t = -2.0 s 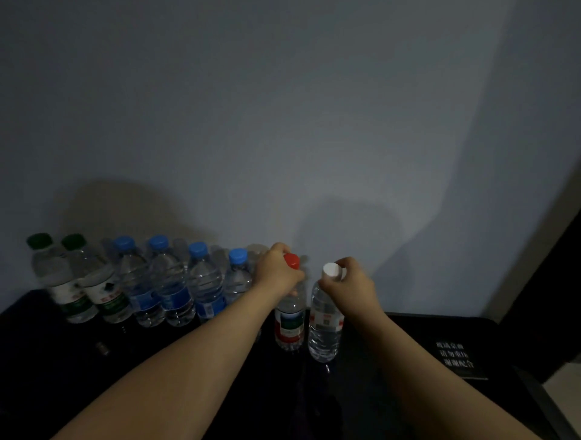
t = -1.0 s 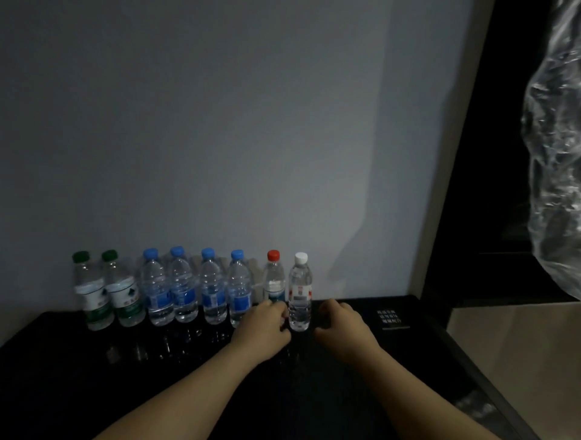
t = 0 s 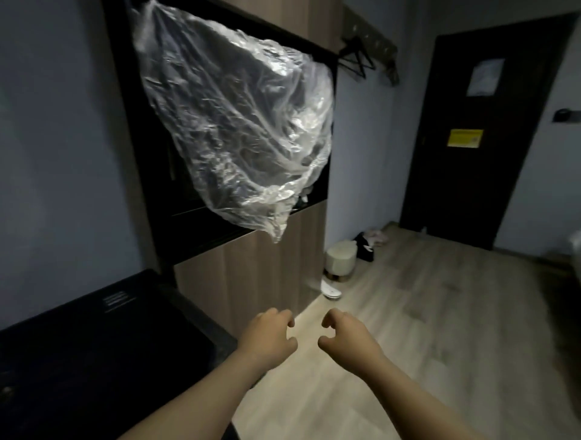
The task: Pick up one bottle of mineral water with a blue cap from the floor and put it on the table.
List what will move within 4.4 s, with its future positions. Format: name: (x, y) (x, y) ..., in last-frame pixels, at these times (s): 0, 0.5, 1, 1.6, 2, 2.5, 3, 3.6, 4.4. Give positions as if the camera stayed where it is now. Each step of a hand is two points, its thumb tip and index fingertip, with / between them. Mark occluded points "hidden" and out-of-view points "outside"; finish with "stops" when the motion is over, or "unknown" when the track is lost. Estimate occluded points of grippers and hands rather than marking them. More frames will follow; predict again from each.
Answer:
left hand: (296, 330)/(293, 318) (445, 298)/(439, 288) (448, 244)/(445, 239) (449, 225)/(447, 223) (450, 217)/(448, 217) (433, 203)/(432, 203) (440, 191)/(440, 193) (439, 185)/(437, 186) (429, 188)/(427, 189)
right hand: (320, 334)/(320, 320) (471, 302)/(468, 294) (465, 248)/(466, 247) (463, 232)/(465, 232) (465, 218)/(466, 219) (444, 204)/(445, 206) (452, 195)/(453, 197) (448, 188)/(449, 189) (438, 192)/(437, 194)

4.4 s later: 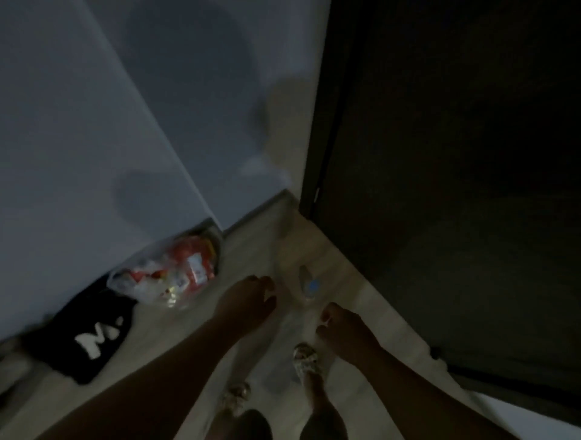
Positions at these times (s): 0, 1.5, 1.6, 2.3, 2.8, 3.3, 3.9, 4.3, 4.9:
blue-capped water bottle: (310, 285) (309, 288) (308, 288) (242, 243) outside hidden hidden hidden hidden
left hand: (277, 294)/(276, 280) (280, 299)/(280, 296) (278, 299)/(277, 295) (247, 267)/(225, 238) (43, 266)/outside unknown
right hand: (316, 324)/(320, 316) (308, 287)/(315, 278) (306, 287)/(314, 279) (237, 238)/(247, 228) outside unknown

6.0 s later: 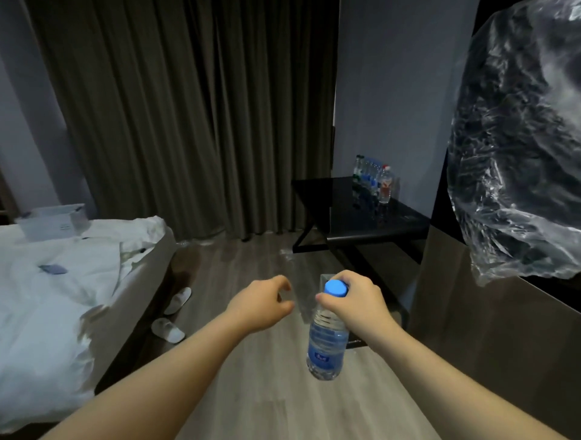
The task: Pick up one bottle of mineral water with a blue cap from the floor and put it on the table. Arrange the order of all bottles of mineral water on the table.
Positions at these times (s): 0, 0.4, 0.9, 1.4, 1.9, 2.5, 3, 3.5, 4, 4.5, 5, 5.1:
blue-capped water bottle: (329, 334) (314, 264) (293, 217) (310, 198) (333, 192) (355, 192) (375, 195) stops
left hand: (294, 299)/(291, 286) (288, 246)/(286, 240) (279, 205)/(279, 203) (302, 186)/(303, 186) (327, 182)/(329, 181) (350, 178)/(352, 179) (367, 181)/(370, 181) (370, 180)/(372, 180) (357, 170)/(360, 171) (344, 166)/(347, 167) stops
right hand: (314, 294)/(324, 288) (302, 237)/(309, 234) (289, 201)/(293, 200) (306, 184)/(310, 183) (330, 179)/(333, 179) (355, 178)/(359, 177) (375, 181)/(379, 181) (375, 179)/(383, 181) (358, 170)/(361, 170) (343, 166)/(346, 167) stops

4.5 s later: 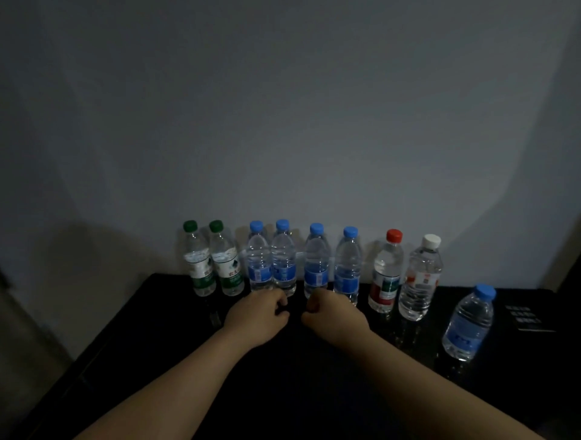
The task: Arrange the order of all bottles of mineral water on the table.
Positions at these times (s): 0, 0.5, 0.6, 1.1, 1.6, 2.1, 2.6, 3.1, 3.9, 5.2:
green-capped water bottle: (198, 259) (198, 259) (198, 259) (198, 259) (198, 259) (198, 261) (200, 262) (197, 263) (164, 276) (157, 278)
green-capped water bottle: (226, 259) (226, 259) (226, 259) (226, 259) (226, 259) (223, 260) (224, 258) (224, 259) (208, 266) (180, 278)
left hand: (289, 308)/(288, 298) (250, 295)/(250, 287) (238, 290)/(239, 283) (185, 247)/(189, 242) (205, 236)/(203, 214) (205, 235)/(200, 229) (207, 238)/(206, 235) (208, 245)/(205, 239) (172, 267)/(176, 252) (170, 268)/(173, 256)
right hand: (299, 311)/(305, 306) (263, 301)/(269, 292) (253, 296)/(260, 288) (198, 246)/(206, 240) (207, 231)/(211, 210) (211, 229)/(213, 219) (213, 230)/(216, 218) (213, 231)/(220, 221) (195, 240)/(207, 230) (169, 252)/(185, 241)

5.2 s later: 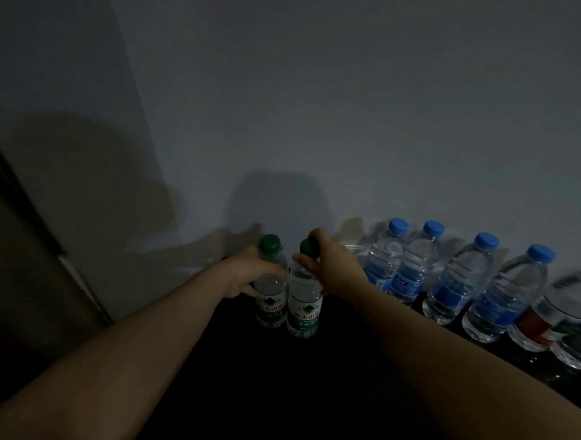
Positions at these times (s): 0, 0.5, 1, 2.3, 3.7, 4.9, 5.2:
green-capped water bottle: (271, 285) (273, 289) (274, 287) (281, 256) (281, 250) stops
green-capped water bottle: (305, 290) (307, 292) (307, 292) (311, 260) (316, 265) stops
blue-capped water bottle: (384, 259) (384, 259) (384, 259) (384, 259) (388, 266) (365, 269) (353, 269)
blue-capped water bottle: (416, 264) (416, 264) (416, 264) (416, 264) (411, 271) (404, 275) (395, 274)
left hand: (285, 272)/(279, 252) (301, 240)/(298, 204) (289, 270)/(285, 229) (288, 247)/(288, 215) (401, 230)/(405, 224) (374, 242)/(375, 226) (361, 239)/(362, 224)
right hand: (293, 253)/(306, 238) (316, 242)/(324, 227) (296, 281)/(314, 239) (298, 256)/(310, 228) (427, 227)/(420, 214) (403, 245)/(400, 229) (391, 243)/(386, 228)

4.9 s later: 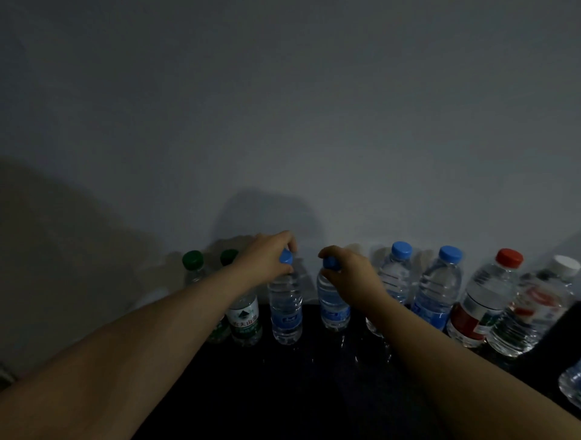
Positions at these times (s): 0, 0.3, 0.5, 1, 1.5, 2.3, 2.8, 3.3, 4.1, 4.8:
blue-capped water bottle: (286, 300) (274, 302) (273, 304) (273, 300) (275, 303) (274, 303) (273, 304) (274, 295) stops
blue-capped water bottle: (334, 296) (325, 297) (318, 299) (307, 304) (308, 304) (307, 304) (307, 303) (308, 291) stops
left hand: (294, 268)/(293, 252) (280, 268)/(281, 252) (277, 268)/(280, 254) (276, 265)/(283, 246) (277, 266)/(281, 252) (277, 267)/(285, 251) (278, 268)/(285, 246) (271, 256)/(279, 230) (374, 300)/(379, 286) (403, 250)/(410, 222)
right hand: (322, 267)/(319, 251) (310, 267)/(305, 251) (308, 264)/(304, 248) (302, 264)/(296, 249) (301, 268)/(297, 248) (302, 266)/(298, 248) (302, 269)/(298, 246) (311, 270)/(311, 234) (430, 317)/(429, 293) (435, 254)/(432, 231)

